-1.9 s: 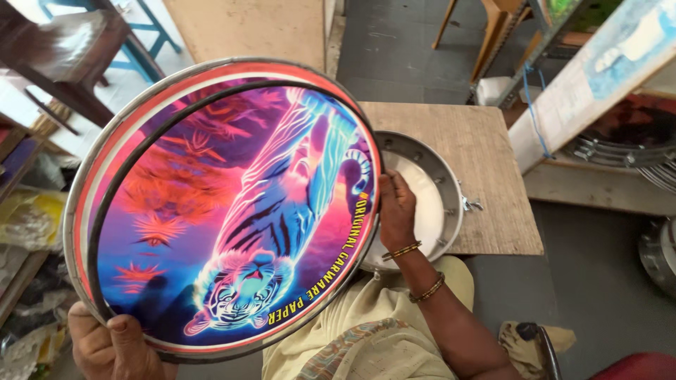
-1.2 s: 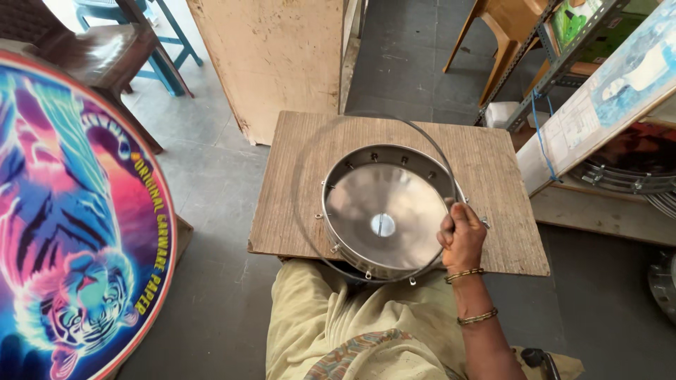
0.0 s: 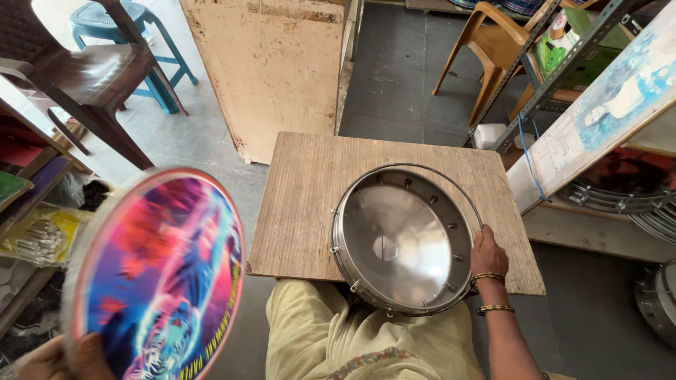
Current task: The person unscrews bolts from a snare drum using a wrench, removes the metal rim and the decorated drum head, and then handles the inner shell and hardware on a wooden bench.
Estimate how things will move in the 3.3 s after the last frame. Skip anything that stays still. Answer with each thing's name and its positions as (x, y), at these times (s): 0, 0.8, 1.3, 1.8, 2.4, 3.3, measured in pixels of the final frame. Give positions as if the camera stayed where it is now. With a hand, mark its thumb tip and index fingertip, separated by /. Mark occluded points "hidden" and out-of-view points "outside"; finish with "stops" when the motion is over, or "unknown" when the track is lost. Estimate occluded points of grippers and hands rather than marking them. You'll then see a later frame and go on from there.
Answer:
tiger-print drum head: (158, 285) (253, 312) (255, 305) (253, 311) (253, 320) (250, 306)
thin black hoop: (408, 239) (402, 247) (395, 231) (391, 232) (412, 232) (391, 240)
left hand: (87, 332)/(73, 339) (245, 285)/(244, 264) (244, 290)/(245, 267) (243, 293)/(242, 271) (238, 298)/(239, 274) (225, 300)/(219, 276)
right hand: (478, 233)/(484, 227) (473, 234)/(479, 231) (455, 219)/(447, 212) (486, 228)/(472, 219) (489, 221)/(485, 223) (474, 246)/(470, 240)

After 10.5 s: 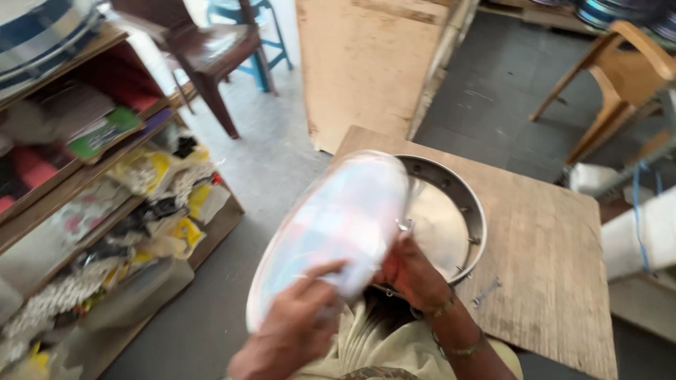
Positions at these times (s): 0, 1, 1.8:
tiger-print drum head: (330, 234) (415, 215) (418, 206)
steel drum shell: (433, 222) (409, 235) (415, 231)
left hand: (335, 311)/(332, 304) (357, 229)/(324, 215) (363, 215)/(334, 204)
right hand: (403, 234)/(374, 214) (467, 265)/(478, 261) (459, 246)/(476, 242)

